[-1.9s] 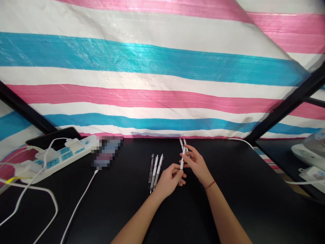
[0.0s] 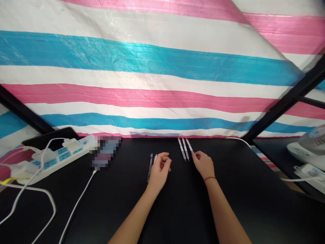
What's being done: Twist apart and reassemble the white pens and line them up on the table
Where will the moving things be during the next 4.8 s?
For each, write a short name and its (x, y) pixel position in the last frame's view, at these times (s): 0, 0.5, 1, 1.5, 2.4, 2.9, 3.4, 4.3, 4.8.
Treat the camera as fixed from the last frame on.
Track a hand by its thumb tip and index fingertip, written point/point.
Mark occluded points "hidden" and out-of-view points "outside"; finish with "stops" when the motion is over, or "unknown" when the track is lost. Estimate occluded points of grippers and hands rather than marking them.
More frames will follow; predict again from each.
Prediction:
white pen with grey grip: (158, 168) (158, 167) (163, 163) (175, 159) (174, 152) stops
left hand: (170, 159)/(169, 155) (164, 160)/(164, 160) (164, 163)/(162, 164) (172, 164)/(173, 162) (161, 152)/(163, 151) (162, 154)/(163, 152) (159, 152)/(161, 153) stops
right hand: (194, 153)/(193, 158) (192, 154)/(191, 154) (188, 152)/(187, 155) (186, 150)/(184, 154) (189, 149)/(188, 157) (189, 149)/(188, 156) (187, 150)/(186, 152) (185, 151)/(187, 158) (185, 153)/(186, 155)

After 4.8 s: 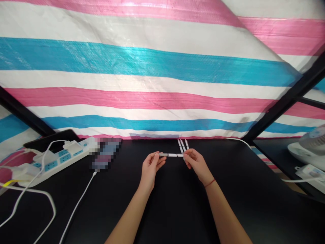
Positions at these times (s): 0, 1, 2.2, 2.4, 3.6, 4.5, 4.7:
white pen with grey grip: (173, 155) (173, 155) (172, 154) (173, 155) (176, 152) (181, 148) (181, 147)
left hand: (159, 153)/(159, 153) (158, 154)/(159, 153) (157, 153)/(158, 152) (157, 153)/(158, 153) (154, 152)/(155, 154) (151, 154)/(152, 150) (151, 154)/(151, 150)
right hand: (184, 154)/(185, 156) (186, 151)/(186, 156) (186, 152)/(186, 152) (187, 152)/(187, 158) (192, 149)/(189, 148) (197, 147)/(196, 146) (198, 147)/(197, 146)

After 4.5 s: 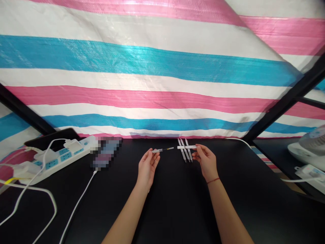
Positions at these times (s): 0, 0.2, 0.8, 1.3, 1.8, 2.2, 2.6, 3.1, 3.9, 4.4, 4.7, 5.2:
white pen with grey grip: (181, 147) (182, 146) (180, 148) (178, 148) (176, 151) (176, 151) (174, 152) stops
left hand: (151, 153)/(152, 149) (151, 153)/(151, 149) (152, 153)/(153, 149) (153, 153)/(154, 150) (156, 153)/(156, 150) (156, 153)/(156, 150) (159, 153)/(159, 151) (160, 153)/(160, 152) (160, 153)/(160, 152) stops
right hand: (197, 147)/(196, 146) (198, 146)/(197, 146) (196, 147)/(195, 146) (196, 147)/(195, 146) (193, 148)/(192, 147) (193, 148)/(191, 147) (191, 148)/(189, 148) (191, 148)/(190, 147) (191, 148)/(191, 156) (190, 150)/(189, 152) (189, 150)/(188, 151) (189, 150)/(188, 154)

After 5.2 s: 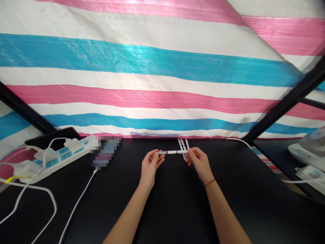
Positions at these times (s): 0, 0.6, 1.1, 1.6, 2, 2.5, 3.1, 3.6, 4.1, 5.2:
white pen with grey grip: (173, 152) (172, 152) (172, 152) (172, 153) (172, 152) (172, 152) (170, 153) (171, 152) (179, 161) (179, 166)
left hand: (158, 152)/(158, 151) (158, 152)/(157, 151) (158, 152)/(158, 151) (158, 152)/(158, 151) (158, 152)/(158, 151) (157, 152)/(157, 151) (158, 152)/(158, 150) (162, 154)/(161, 150) (177, 166)/(177, 161) (180, 171)/(181, 171)
right hand: (189, 150)/(188, 154) (190, 149)/(188, 151) (189, 151)/(187, 149) (188, 152)/(186, 150) (188, 151)/(187, 150) (189, 151)/(187, 150) (187, 153)/(185, 154) (186, 149)/(186, 150) (185, 152)/(187, 143) (180, 157)/(181, 150)

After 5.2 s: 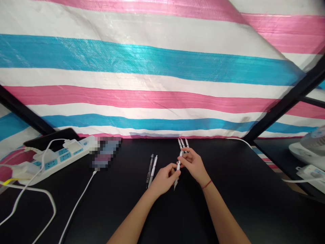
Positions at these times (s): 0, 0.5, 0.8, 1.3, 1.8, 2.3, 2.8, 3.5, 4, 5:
white pen with grey grip: (179, 167) (179, 168) (179, 168) (179, 168) (179, 168) (179, 167) (179, 166) (179, 166) (179, 167) (169, 154)
left hand: (180, 171)/(181, 171) (180, 172)/(181, 172) (180, 172)/(181, 172) (180, 172)/(181, 173) (180, 172)/(181, 173) (180, 171)/(181, 172) (180, 171)/(181, 170) (180, 171)/(181, 171) (180, 171)/(181, 171) (170, 160)/(168, 156)
right hand: (180, 158)/(181, 151) (180, 158)/(181, 151) (180, 158)/(181, 151) (180, 158)/(181, 151) (180, 158)/(181, 151) (181, 158)/(181, 150) (181, 158)/(182, 149) (181, 158)/(181, 150) (181, 158)/(181, 150) (174, 162)/(172, 161)

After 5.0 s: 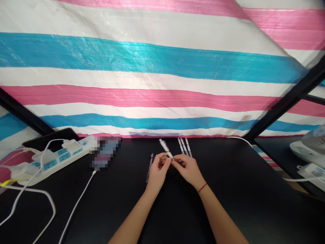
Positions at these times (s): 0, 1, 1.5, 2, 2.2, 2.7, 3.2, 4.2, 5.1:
white pen with grey grip: (169, 153) (192, 148) (195, 148) stops
white pen with grey grip: hidden (156, 163) (165, 160) (176, 157) (174, 154) stops
left hand: (170, 159)/(168, 155) (158, 163)/(155, 164) (171, 164)/(173, 165) (169, 160)/(170, 159) (162, 154)/(162, 151) (157, 152)/(160, 149) (155, 152)/(158, 149) (159, 152)/(160, 152) (159, 152)/(160, 152)
right hand: (174, 161)/(172, 161) (193, 152)/(193, 149) (173, 159)/(171, 159) (186, 149)/(186, 158) (186, 148)/(187, 160) (184, 150)/(187, 161) (182, 151)/(183, 163) (187, 149)/(186, 150) (188, 149)/(187, 154)

